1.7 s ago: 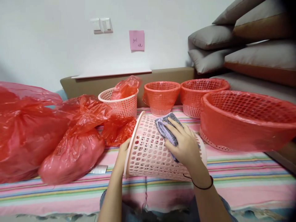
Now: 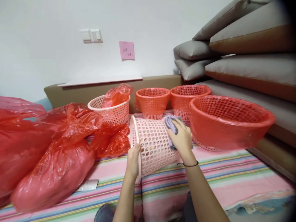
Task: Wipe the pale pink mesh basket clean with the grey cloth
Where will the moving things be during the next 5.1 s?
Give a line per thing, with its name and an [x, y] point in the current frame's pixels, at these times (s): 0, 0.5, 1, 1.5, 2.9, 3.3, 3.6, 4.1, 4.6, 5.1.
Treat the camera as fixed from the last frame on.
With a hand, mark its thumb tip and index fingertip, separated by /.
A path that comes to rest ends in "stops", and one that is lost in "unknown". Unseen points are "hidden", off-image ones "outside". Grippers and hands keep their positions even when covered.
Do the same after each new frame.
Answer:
grey and lilac cloth: [174, 128] [173, 129] [151, 137] [180, 131] [181, 131] [151, 137] [172, 131] [149, 138] [168, 133] [180, 133]
left hand: [142, 143]/[149, 144] [147, 143]/[151, 147] [143, 142]/[149, 141] [142, 145]/[155, 143] [153, 155]/[160, 151] [142, 149]/[152, 146] [148, 150]/[155, 151] [146, 149]/[152, 149] [150, 150]/[158, 146] [152, 152]/[159, 147]
right hand: [169, 130]/[170, 121] [171, 130]/[171, 120] [149, 147]/[143, 133] [177, 130]/[179, 122] [179, 129]/[182, 122] [148, 147]/[144, 133] [171, 133]/[171, 123] [148, 149]/[144, 134] [165, 138]/[165, 127] [177, 131]/[179, 123]

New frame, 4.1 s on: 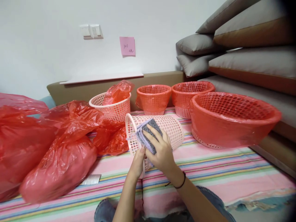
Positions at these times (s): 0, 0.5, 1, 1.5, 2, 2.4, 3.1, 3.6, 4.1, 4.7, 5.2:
pale pink mesh basket: [153, 137] [152, 138] [153, 139] [152, 138] [153, 136] [153, 136] [153, 136] [153, 138] [155, 137] [151, 144] [152, 142]
grey and lilac cloth: [149, 134] [168, 129] [181, 129] [164, 129] [154, 133] [154, 131] [154, 133] [177, 129] [150, 133] [180, 131] [177, 131]
left hand: [145, 145]/[152, 145] [149, 146]/[157, 142] [151, 148]/[159, 143] [147, 145]/[156, 145] [147, 143]/[155, 141] [146, 142]/[154, 141] [147, 142]/[153, 139] [147, 146]/[155, 151] unknown
right hand: [148, 145]/[143, 130] [165, 134]/[165, 124] [177, 128]/[180, 120] [162, 134]/[162, 123] [151, 141]/[149, 128] [150, 140]/[149, 127] [149, 140]/[149, 127] [174, 129]/[176, 121] [149, 142]/[146, 129] [178, 129]/[180, 122] [175, 129]/[176, 121]

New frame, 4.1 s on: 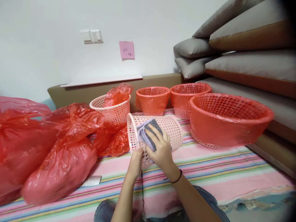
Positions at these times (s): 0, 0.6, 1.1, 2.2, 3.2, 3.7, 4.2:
pale pink mesh basket: [154, 137] [150, 144] [151, 142] [153, 141] [154, 141] [153, 141] [152, 140]
grey and lilac cloth: [150, 133] [179, 132] [176, 131] [177, 131] [176, 132] [176, 131] [160, 132]
right hand: [149, 142]/[145, 130] [177, 130]/[179, 122] [174, 129]/[174, 121] [174, 131]/[175, 122] [173, 131]/[174, 123] [173, 131]/[174, 123] [156, 135]/[158, 125]

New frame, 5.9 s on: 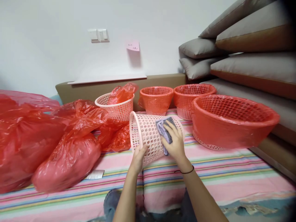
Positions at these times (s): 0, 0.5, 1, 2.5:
grey and lilac cloth: [165, 130] [177, 132] [155, 135] [166, 133]
right hand: [161, 136]/[162, 126] [175, 130]/[178, 123] [153, 145]/[149, 133] [162, 136]/[163, 126]

